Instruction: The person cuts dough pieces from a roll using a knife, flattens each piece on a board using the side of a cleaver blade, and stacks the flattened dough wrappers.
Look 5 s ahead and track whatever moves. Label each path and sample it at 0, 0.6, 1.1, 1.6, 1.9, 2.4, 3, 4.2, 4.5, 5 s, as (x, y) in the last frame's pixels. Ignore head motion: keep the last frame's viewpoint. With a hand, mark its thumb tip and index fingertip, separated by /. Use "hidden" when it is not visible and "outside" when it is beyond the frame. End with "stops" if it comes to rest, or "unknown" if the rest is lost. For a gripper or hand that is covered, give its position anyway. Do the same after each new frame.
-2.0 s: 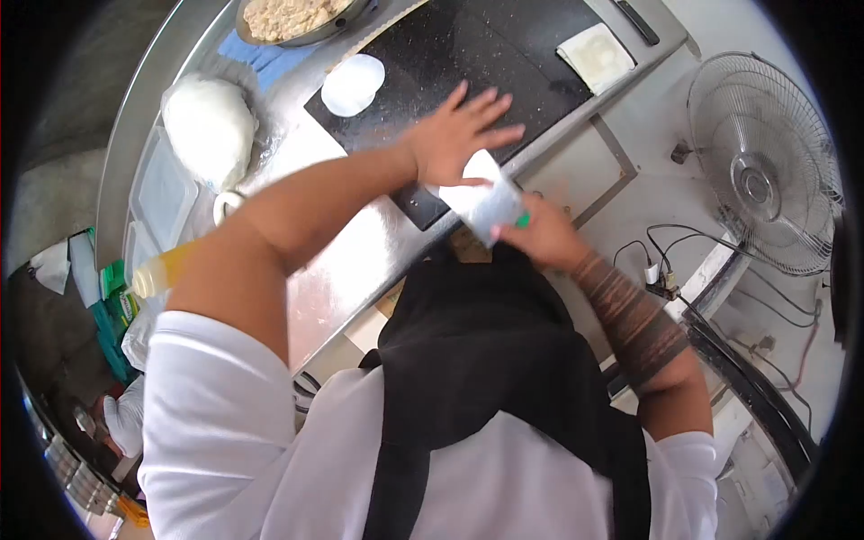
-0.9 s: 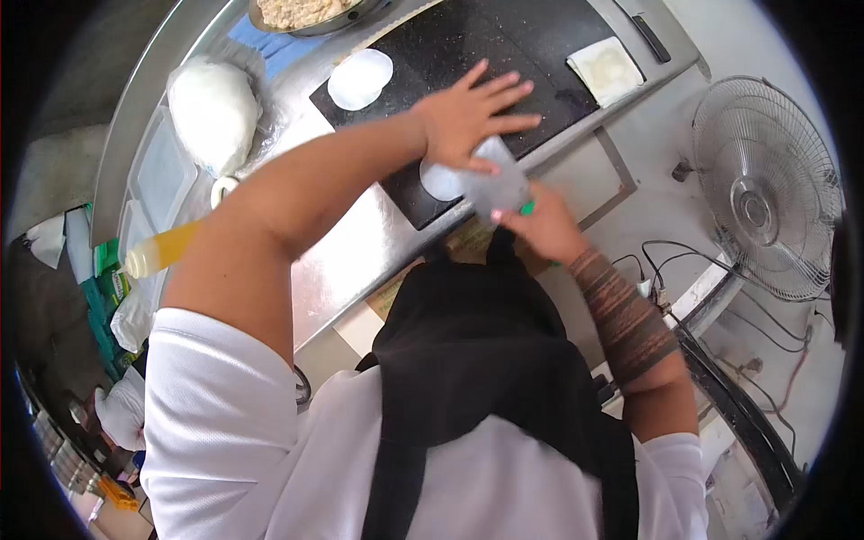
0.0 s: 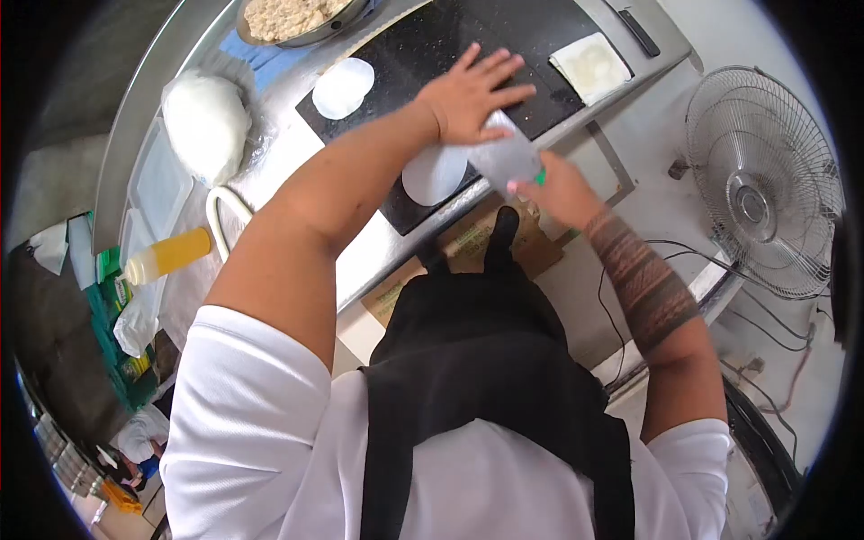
cleaver with green handle: (502, 151) (522, 177) (437, 209) (441, 197) (307, 206) (217, 315) (410, 153) (457, 202) (476, 218) (465, 189)
white dough piece (wrapper): (435, 173) (427, 172) (411, 160) (336, 94) stops
white dough piece (wrapper): hidden hidden hidden hidden hidden (237, 308) (321, 230) hidden hidden (421, 182)
left hand: (504, 129)/(531, 87) (421, 154)/(418, 139) (392, 141)/(394, 121) (298, 93)/(296, 81) (250, 274)/(230, 277) (249, 293)/(243, 296) (338, 226)/(333, 211) (456, 154)/(465, 99) (486, 205)/(502, 152) (470, 179)/(498, 125)
right hand: (513, 186)/(526, 165) (552, 235)/(562, 217) (456, 241)/(471, 223) (474, 245)/(491, 235) (362, 246)/(375, 238) (238, 293)/(238, 290) (432, 211)/(450, 208) (489, 237)/(496, 210) (497, 254)/(506, 225) (481, 229)/(491, 199)

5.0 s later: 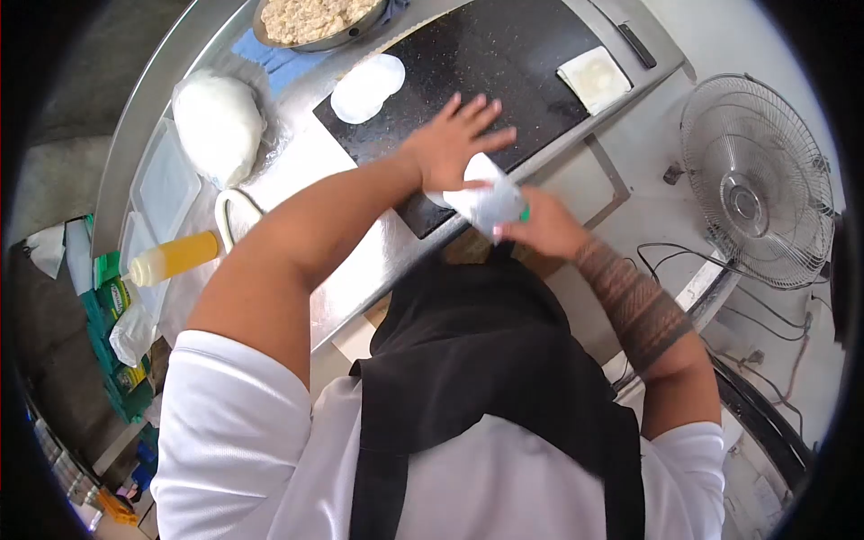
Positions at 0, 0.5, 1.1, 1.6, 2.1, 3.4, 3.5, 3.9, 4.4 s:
cleaver with green handle: (482, 193) (495, 173) (475, 198) (488, 172) (496, 158) (466, 130) (442, 173) (462, 204) (382, 190)
white dough piece (wrapper): (437, 197) (437, 197) (437, 197) (437, 197) (437, 197) (445, 180) (441, 183) (420, 55) (393, 67)
left hand: (486, 184)/(513, 133) (496, 168)/(534, 118) (480, 189)/(514, 141) (493, 164)/(529, 111) (503, 146)/(536, 97) (440, 172)/(435, 150) (435, 178)/(432, 152) (390, 50)/(384, 26) (269, 233)/(247, 227)
right hand: (498, 231)/(505, 203) (503, 213)/(513, 186) (483, 233)/(494, 207) (494, 214)/(509, 193) (503, 200)/(517, 175) (496, 181)/(513, 169) (470, 215)/(486, 200) (496, 249)/(514, 237) (429, 240)/(444, 232)

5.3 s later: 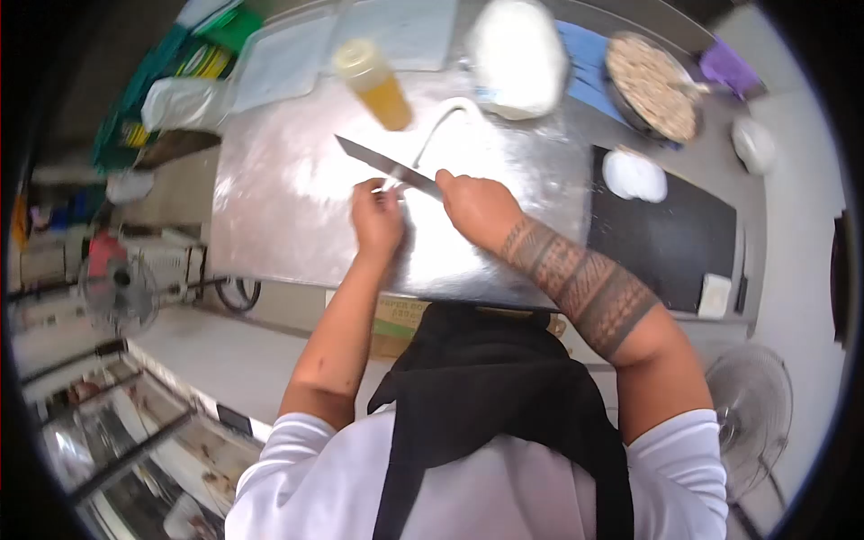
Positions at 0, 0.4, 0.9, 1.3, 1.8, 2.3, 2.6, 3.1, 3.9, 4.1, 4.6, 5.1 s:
cleaver with green handle: (387, 165) (642, 279) (654, 304) (650, 311) (717, 323) (648, 302) (619, 322) (649, 279) (633, 316) (657, 295) (656, 300) (648, 309)
white dough piece (wrapper): (389, 186) (405, 189) (372, 228) (448, 242) (555, 266) (647, 291) stops
left hand: (391, 190)/(381, 182) (417, 196)/(402, 170) (379, 228)/(367, 218) (616, 291)/(621, 286) (646, 332)/(672, 297) (679, 264)/(690, 217) (628, 323)/(658, 304) (655, 274)/(687, 263) (638, 321)/(672, 312) (663, 291)/(695, 283) (663, 295)/(695, 289) (656, 305)/(689, 302)
right hand: (450, 198)/(453, 193) (627, 330)/(632, 324) (634, 341)/(632, 345) (633, 347)/(631, 350) (694, 349)/(686, 357) (638, 348)/(643, 335) (612, 355)/(619, 335) (641, 307)/(650, 299) (622, 339)/(629, 333) (648, 320)/(657, 316) (649, 323)/(656, 320) (637, 333)/(642, 327)

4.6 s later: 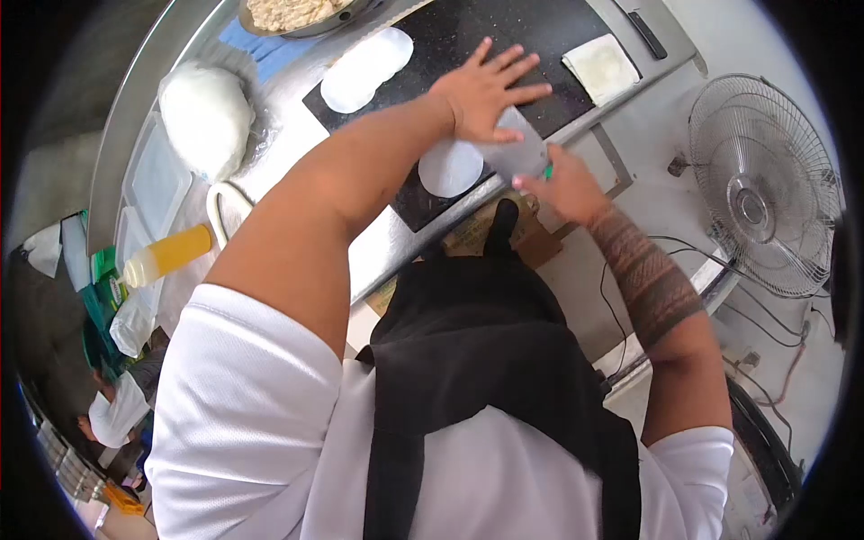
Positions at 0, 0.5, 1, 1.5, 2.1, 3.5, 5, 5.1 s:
cleaver with green handle: (510, 146) (512, 163) (519, 193) (457, 124) (471, 187) (244, 232) (461, 197) (457, 208)
white dough piece (wrapper): (450, 166) (450, 166) (453, 180) (446, 176) (389, 45) (312, 88) hidden hidden
left hand: (516, 132)/(550, 89) (518, 150)/(556, 110) (488, 151)/(461, 154) (438, 155)/(433, 135) (368, 29)/(356, 20) (253, 279)/(239, 274) (463, 162)/(477, 108) (465, 193)/(485, 141)
right hand: (518, 181)/(539, 161) (519, 201)/(532, 181) (554, 237)/(569, 222) (487, 178)/(509, 162) (506, 236)/(527, 224) (295, 247)/(301, 230) (488, 232)/(487, 202) (478, 241)/(481, 210)

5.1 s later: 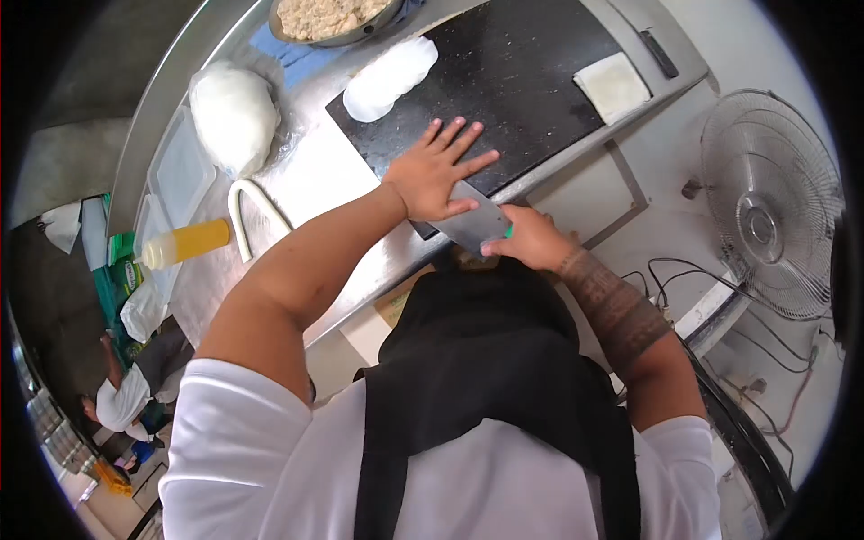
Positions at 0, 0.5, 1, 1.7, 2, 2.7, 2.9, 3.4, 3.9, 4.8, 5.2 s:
cleaver with green handle: (467, 219) (490, 192) (493, 204) (508, 160) (486, 221) (513, 188) (510, 144) (533, 192) (446, 223) (324, 200) (212, 274)
white dough piece (wrapper): hidden (438, 188) (438, 188) (438, 188) (438, 188) (438, 188) (438, 188) (438, 190) (445, 157) (372, 78) hidden
left hand: (475, 204)/(496, 155) (496, 172)/(518, 126) (502, 195)/(535, 149) (513, 150)/(544, 104) (495, 214)/(535, 171) (524, 176)/(555, 135) (519, 97)/(529, 65) (438, 162)/(436, 152) (432, 147)/(435, 117) (260, 255)/(236, 260) (255, 254)/(244, 255)
right hand: (485, 252)/(490, 222) (505, 224)/(520, 198) (503, 240)/(518, 214) (516, 199)/(534, 175) (493, 250)/(511, 223) (517, 226)/(530, 205) (529, 176)/(545, 155) (566, 242)/(579, 224) (471, 253)/(493, 234) (372, 232)/(376, 213) (240, 252)/(240, 248)

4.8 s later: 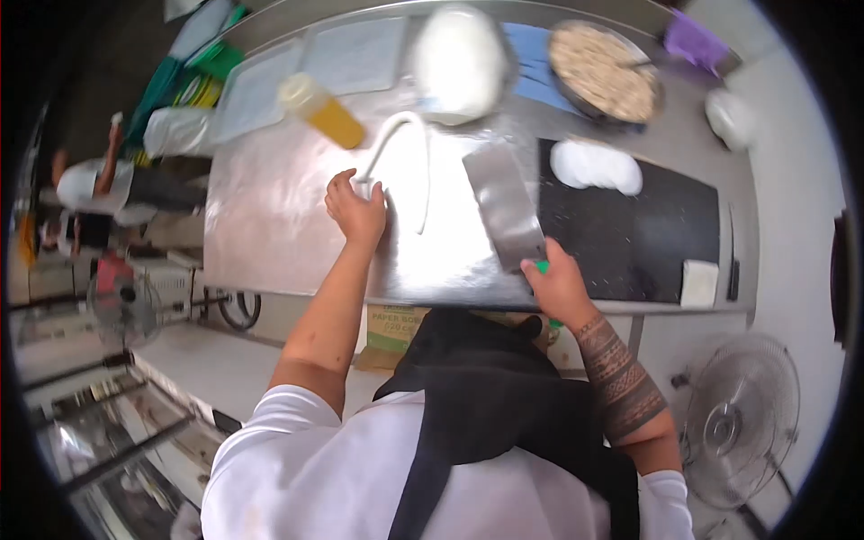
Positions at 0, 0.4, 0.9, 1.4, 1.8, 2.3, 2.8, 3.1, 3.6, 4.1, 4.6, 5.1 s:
cleaver with green handle: (505, 207) (329, 162) (443, 170) (623, 319) (712, 310) (619, 297) (583, 313) (601, 281) (601, 297) (597, 307) (584, 315) (580, 305)
white dough piece (wrapper): hidden (356, 177) (384, 195) (578, 281) (585, 282) (595, 283) (595, 283) (595, 283) (595, 283) (595, 283) (595, 283) hidden
left hand: (379, 187)/(354, 171) (370, 182)/(357, 173) (394, 203)/(390, 186) (559, 282)/(569, 275) (608, 322)/(637, 285) (636, 239)/(644, 190) (594, 312)/(626, 286) unknown
right hand: (524, 263)/(533, 251) (384, 172)/(383, 168) (471, 223)/(480, 209) (598, 355)/(599, 354) (686, 335)/(677, 343) (612, 343)/(616, 332) (578, 345)/(588, 325) (597, 314)/(612, 300) (592, 326)/(609, 313) (588, 332)/(600, 320) (567, 340)/(582, 330) (567, 334)/(581, 321)

